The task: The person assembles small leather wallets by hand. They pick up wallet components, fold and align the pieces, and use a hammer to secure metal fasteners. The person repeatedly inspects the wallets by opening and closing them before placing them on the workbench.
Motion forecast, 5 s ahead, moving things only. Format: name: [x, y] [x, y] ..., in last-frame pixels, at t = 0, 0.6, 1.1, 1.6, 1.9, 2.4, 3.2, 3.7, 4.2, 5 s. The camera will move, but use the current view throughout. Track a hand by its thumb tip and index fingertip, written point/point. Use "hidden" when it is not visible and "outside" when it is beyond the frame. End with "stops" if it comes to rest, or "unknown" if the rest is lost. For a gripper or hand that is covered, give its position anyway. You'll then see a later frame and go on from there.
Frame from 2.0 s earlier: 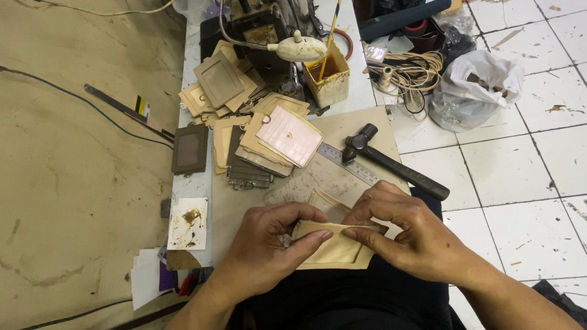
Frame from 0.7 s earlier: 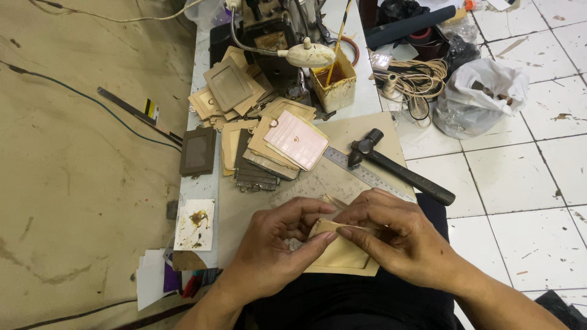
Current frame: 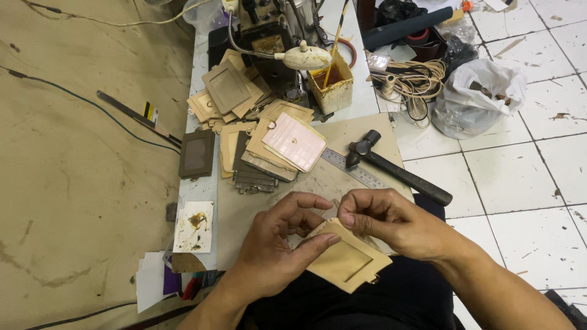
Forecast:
tan leather card wallet: [345, 256] [341, 245] [333, 251] [331, 253] [319, 248] [304, 231] [299, 237] [306, 231] [315, 236] [315, 246]
left hand: [337, 237]/[331, 208] [330, 229]/[330, 206] [326, 227]/[329, 209] [324, 232]/[327, 219] [307, 223]/[310, 211] [292, 209]/[295, 187] [299, 223]/[298, 220] [288, 216]/[288, 218] [296, 235]/[293, 219] [303, 242]/[308, 217]
right hand: [343, 219]/[349, 231] [346, 214]/[342, 211] [339, 230]/[330, 217] [332, 234]/[327, 234] [331, 230]/[337, 233] [329, 215]/[328, 218] [317, 220]/[319, 222] [336, 218]/[336, 187] [345, 213]/[342, 186] [343, 223]/[340, 198]

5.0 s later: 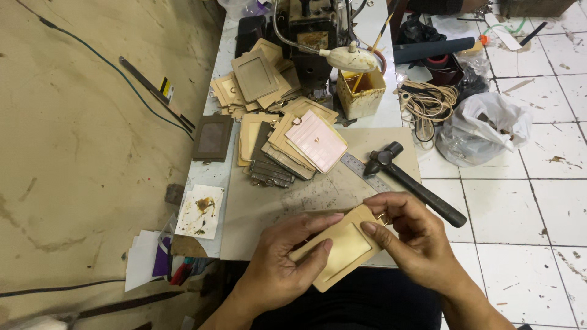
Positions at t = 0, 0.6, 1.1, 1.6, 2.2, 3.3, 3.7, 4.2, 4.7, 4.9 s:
tan leather card wallet: [339, 248] [341, 248] [339, 232] [341, 240] [345, 241] [331, 237] [334, 250] [339, 255] [335, 250] [335, 252]
left hand: [332, 242]/[341, 217] [335, 235]/[345, 219] [328, 232]/[321, 223] [325, 225]/[317, 215] [330, 232]/[337, 225] [316, 221]/[303, 204] [324, 229]/[314, 209] [330, 230]/[332, 208] [321, 225]/[319, 208] [324, 227]/[321, 210]
right hand: [367, 229]/[368, 204] [363, 237]/[364, 211] [374, 225]/[378, 190] [375, 220]/[371, 213] [371, 228]/[365, 222] [357, 224]/[365, 199] [339, 230]/[333, 214] [345, 230]/[339, 225] [354, 232]/[350, 218] [355, 231]/[352, 222]

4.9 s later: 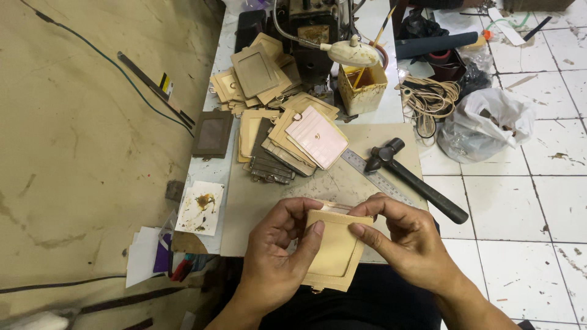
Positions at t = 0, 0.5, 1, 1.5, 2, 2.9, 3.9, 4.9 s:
tan leather card wallet: [334, 250] [331, 248] [332, 250] [341, 244] [332, 254] [336, 244] [327, 238] [306, 211]
left hand: [322, 225]/[320, 208] [332, 226]/[328, 207] [330, 224]/[329, 210] [334, 228]/[320, 201] [326, 232]/[323, 211] [327, 227]/[327, 215] [308, 250]/[298, 227] [310, 227]/[321, 227]
right hand: [354, 229]/[352, 220] [348, 235]/[348, 216] [350, 232]/[353, 217] [362, 221]/[362, 218] [341, 222]/[336, 203] [353, 217]/[353, 206] [362, 203]/[362, 200] [347, 225]/[341, 221]

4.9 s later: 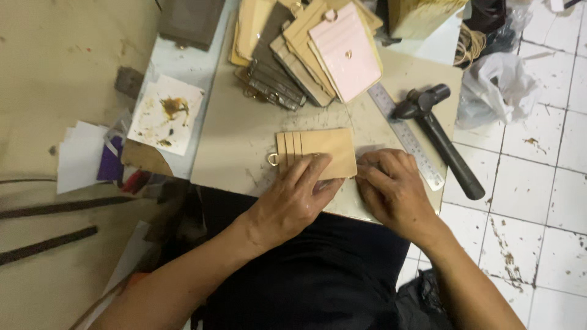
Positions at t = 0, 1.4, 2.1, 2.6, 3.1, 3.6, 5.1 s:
tan leather card wallet: [316, 153] [313, 152] [313, 151] [314, 153] [313, 151] [313, 153] [327, 139]
left hand: [321, 176]/[336, 179] [330, 173]/[326, 173] [330, 172]/[323, 176] [330, 172]/[323, 175] [328, 171]/[321, 179] [332, 174]/[319, 183] [325, 164]/[336, 159]
right hand: [360, 179]/[354, 174] [336, 180]/[359, 185] [344, 185]/[345, 174] [345, 181]/[358, 178] [340, 191]/[338, 174] [339, 180]/[356, 182] [344, 184]/[338, 174]

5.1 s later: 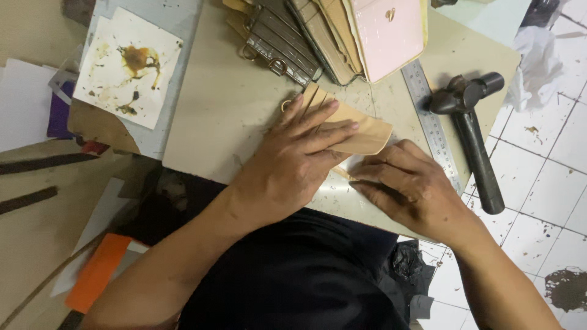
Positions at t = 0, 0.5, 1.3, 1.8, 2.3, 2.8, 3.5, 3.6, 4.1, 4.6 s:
tan leather card wallet: [344, 128] [351, 126] [350, 126] [352, 125] [353, 123] [353, 124] [357, 130] [354, 130] [358, 129] [357, 107]
black hammer: [473, 138] [473, 138] [473, 138] [473, 138] [473, 138] [473, 138] [476, 127] [475, 154] [396, 200] [482, 176]
left hand: [336, 158]/[350, 154] [339, 155]/[360, 149] [346, 164]/[363, 150] [348, 168]/[367, 138] [357, 175]/[350, 160] [355, 175]/[369, 145] [339, 160]/[366, 140] [334, 158]/[365, 143] [334, 151]/[368, 145] [319, 128]/[354, 101]
right hand: [356, 189]/[350, 174] [365, 179]/[361, 177] [373, 185]/[360, 174] [362, 182]/[356, 170] [364, 179]/[355, 163] [364, 172]/[364, 172] [462, 137]/[477, 110] [470, 162]/[478, 138] [391, 218]/[396, 181] [466, 186]/[482, 147]

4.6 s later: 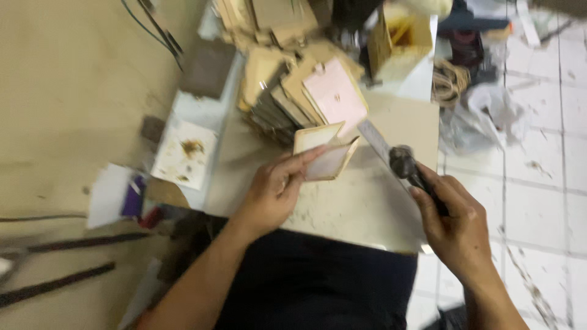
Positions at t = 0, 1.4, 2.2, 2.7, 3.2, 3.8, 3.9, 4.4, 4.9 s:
tan leather card wallet: [324, 151] [375, 208] [374, 210] [376, 211] [369, 214] [379, 200] [381, 202] [374, 206] [362, 216]
left hand: [304, 168]/[321, 148] [342, 190]/[355, 175] [321, 182]/[334, 176] [351, 215]/[345, 210] [346, 196]/[344, 200] [343, 225]/[340, 206] [351, 236]/[344, 210] [349, 222]/[343, 192] [383, 203]/[391, 184]
right hand: [416, 192]/[416, 164] [394, 200]/[400, 195] [395, 202]/[399, 194] [393, 202]/[399, 197] [395, 203]/[395, 206] [411, 194]/[412, 197] [412, 194]/[412, 198] [398, 199]/[399, 203] [384, 207]/[380, 209]

